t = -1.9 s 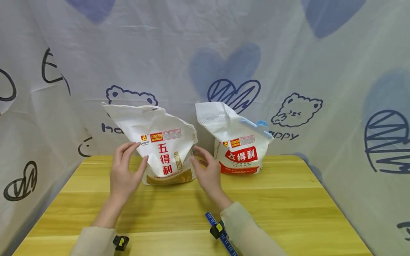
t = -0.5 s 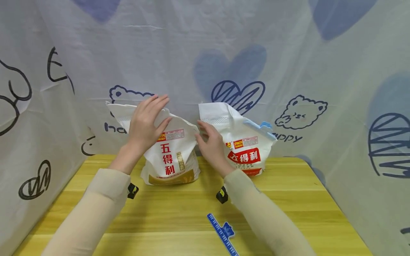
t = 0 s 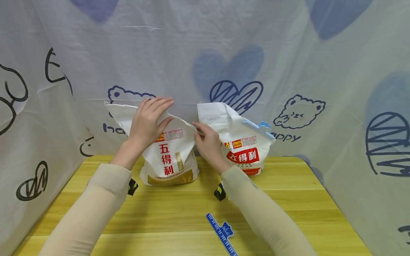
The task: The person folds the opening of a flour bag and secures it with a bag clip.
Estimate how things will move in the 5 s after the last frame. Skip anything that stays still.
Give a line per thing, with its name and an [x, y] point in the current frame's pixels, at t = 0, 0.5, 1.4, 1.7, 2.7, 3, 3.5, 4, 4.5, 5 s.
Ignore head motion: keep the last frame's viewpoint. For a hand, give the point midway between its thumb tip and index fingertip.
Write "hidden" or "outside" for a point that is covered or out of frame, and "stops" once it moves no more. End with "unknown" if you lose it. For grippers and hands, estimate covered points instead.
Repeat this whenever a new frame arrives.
left hand: [173, 111] [170, 115] [166, 121] stops
right hand: [193, 128] [193, 130] [188, 131] [188, 131] [188, 131] [188, 132] [189, 134] [190, 135] [194, 138] [201, 144]

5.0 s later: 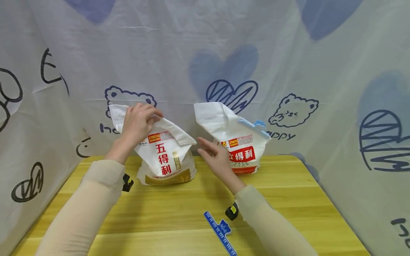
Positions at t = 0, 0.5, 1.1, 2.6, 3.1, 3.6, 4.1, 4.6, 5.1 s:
dark blue bag clip: [220, 232] [220, 232] [220, 232] [221, 233] [222, 232] [223, 231] [221, 228] [214, 215] [207, 200]
right hand: [198, 143] [204, 155] [210, 173] [221, 218] [220, 215] [220, 214] [218, 213] [215, 200] [210, 189]

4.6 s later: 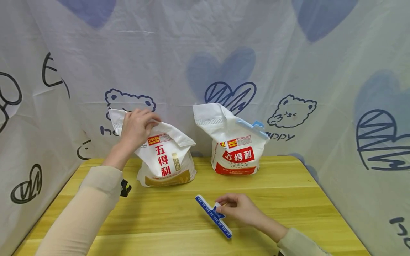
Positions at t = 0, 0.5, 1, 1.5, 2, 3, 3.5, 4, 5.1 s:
dark blue bag clip: [214, 215] [206, 201] [199, 186] [193, 174] [190, 161] [184, 133] [180, 125] [176, 126] [171, 132]
right hand: [214, 201] [209, 190] [204, 177] [198, 167] [195, 156] [190, 130] [186, 122] [182, 121] [175, 125]

